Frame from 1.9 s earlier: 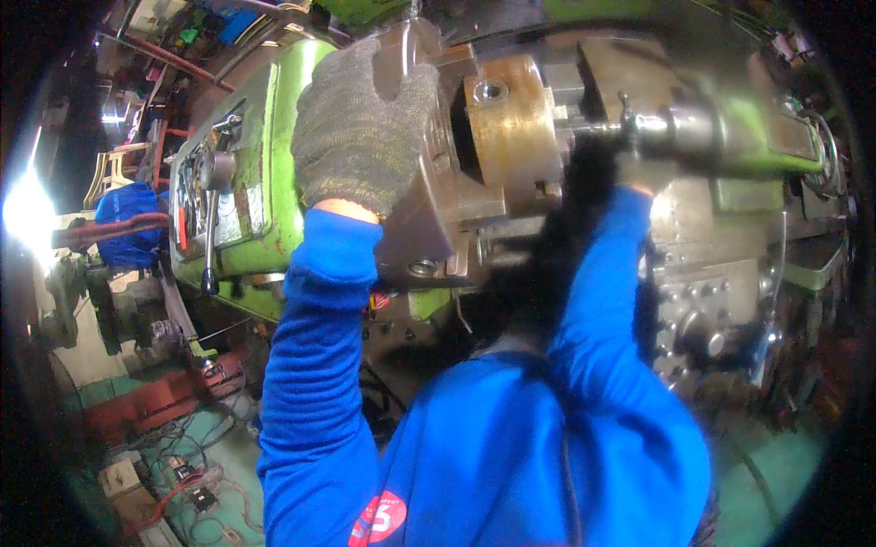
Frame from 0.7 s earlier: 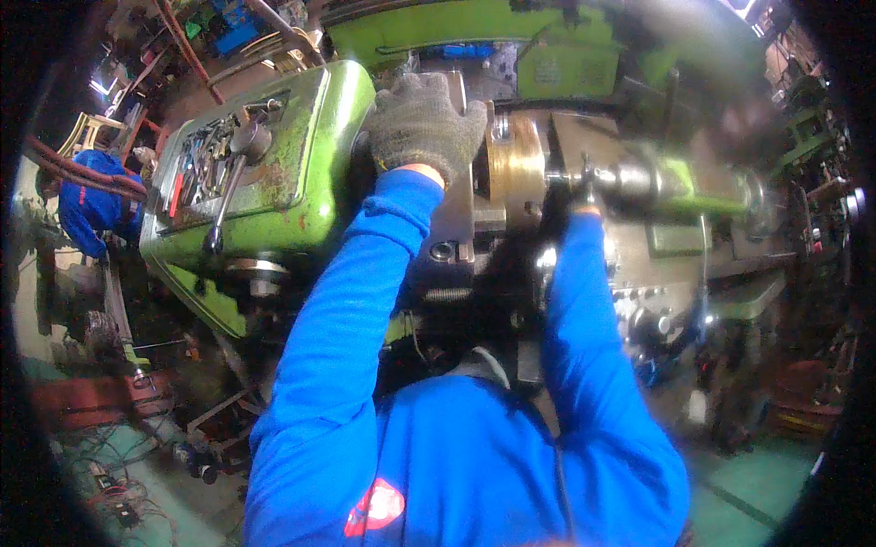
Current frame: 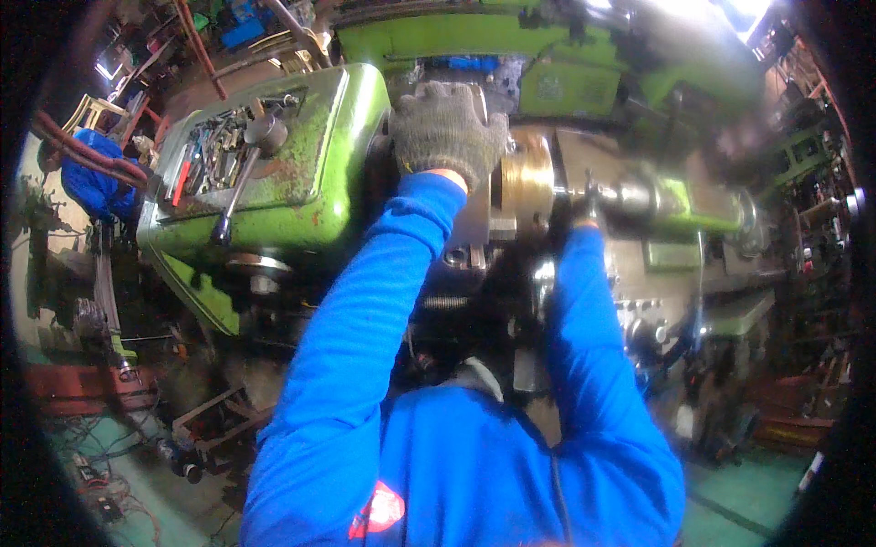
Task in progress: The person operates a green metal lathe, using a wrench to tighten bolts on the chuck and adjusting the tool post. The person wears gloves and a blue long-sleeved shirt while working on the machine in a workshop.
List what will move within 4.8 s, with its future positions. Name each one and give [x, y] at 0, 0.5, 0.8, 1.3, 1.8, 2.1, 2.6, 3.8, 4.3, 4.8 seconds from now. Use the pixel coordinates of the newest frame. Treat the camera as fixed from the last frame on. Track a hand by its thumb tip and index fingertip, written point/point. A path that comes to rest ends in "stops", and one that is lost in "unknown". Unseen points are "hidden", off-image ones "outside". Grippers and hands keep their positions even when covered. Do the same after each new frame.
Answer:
tailstock handwheel: [746, 219] [746, 219] [746, 219] [746, 219] [746, 219] [746, 219] [753, 219] [697, 204] [703, 210] [743, 207]
left hand: [496, 116]/[461, 93] [494, 120]/[467, 100] [457, 122]/[434, 91] [440, 123]/[423, 92] [455, 124]/[435, 91] [490, 121]/[454, 90] [470, 134]/[436, 93] [419, 126]/[389, 100] [435, 130]/[414, 96] [477, 112]/[429, 88]
right hand: [577, 199]/[582, 203] [578, 213]/[574, 213] [559, 238]/[552, 235] [534, 254]/[521, 247] [532, 280]/[534, 259] [614, 362]/[615, 325] [747, 216]/[747, 198] [697, 179]/[694, 170] [696, 199]/[695, 186] [722, 184]/[733, 165]

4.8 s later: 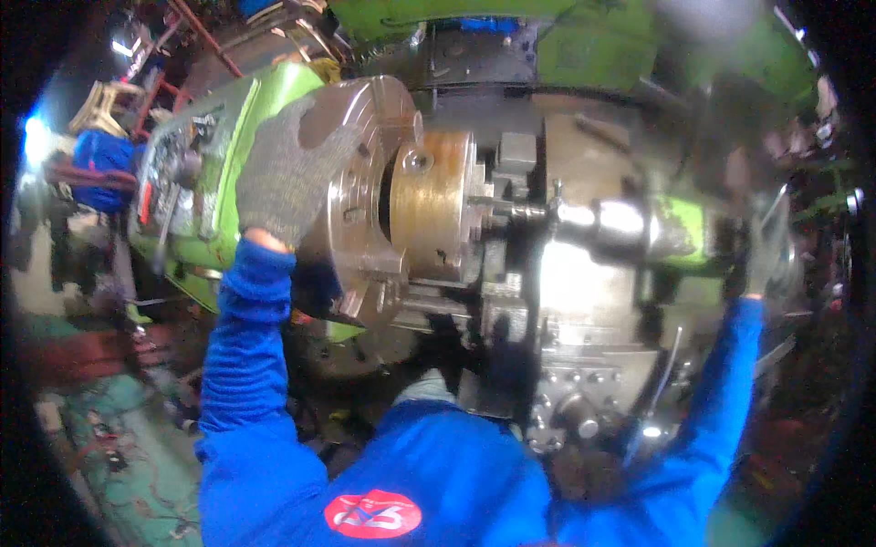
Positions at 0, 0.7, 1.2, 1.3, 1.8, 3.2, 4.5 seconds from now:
left hand: [355, 126]/[312, 99] [354, 127]/[309, 110] [352, 123]/[307, 109] [355, 119]/[311, 108] [352, 109]/[307, 93] [602, 198]/[605, 197] [614, 193]/[604, 182]
right hand: [755, 214]/[775, 190] [594, 230]/[594, 202] [585, 220]/[586, 202] [585, 220]/[585, 201] [619, 188]/[637, 174] [605, 198]/[620, 182] [603, 196]/[624, 183]

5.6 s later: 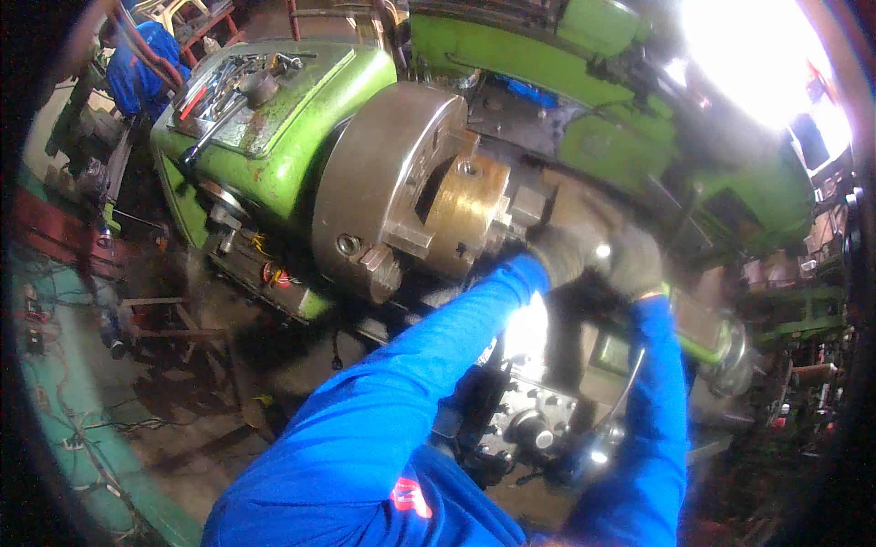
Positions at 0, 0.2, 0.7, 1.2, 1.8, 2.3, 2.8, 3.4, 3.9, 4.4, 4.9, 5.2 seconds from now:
short steel handle bar: hidden hidden hidden hidden hidden [654, 233] [503, 454] [449, 392] [411, 344] [502, 311] hidden hidden
left hand: [599, 249]/[595, 241] [599, 241]/[593, 237] [604, 262]/[594, 248] [605, 264]/[596, 250] [604, 265]/[596, 252] [466, 301]/[476, 281] [453, 405]/[473, 410] [384, 395]/[398, 391] [396, 398]/[412, 386] [431, 151]/[432, 116] stops
right hand: [596, 256]/[609, 239] [602, 258]/[612, 240] [608, 258]/[612, 243] [609, 259]/[616, 252] [598, 258]/[616, 252] [668, 247]/[665, 247] [525, 467]/[542, 456] [383, 389]/[386, 371] [378, 384]/[383, 362] [466, 295]/[471, 287] [523, 261]/[533, 263] [529, 256]/[538, 250]

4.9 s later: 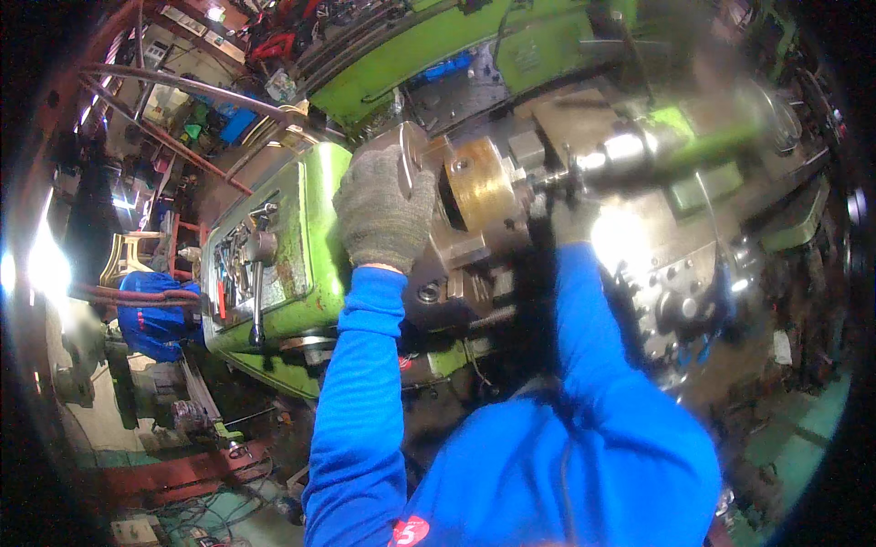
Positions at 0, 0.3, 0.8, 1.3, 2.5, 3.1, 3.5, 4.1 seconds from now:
right hand: [561, 192]/[569, 187] [561, 185]/[564, 175] [575, 184]/[571, 168] [555, 189]/[561, 179] [553, 187]/[553, 161] [557, 187]/[564, 170] [574, 179]/[571, 165] [576, 182]/[572, 168]

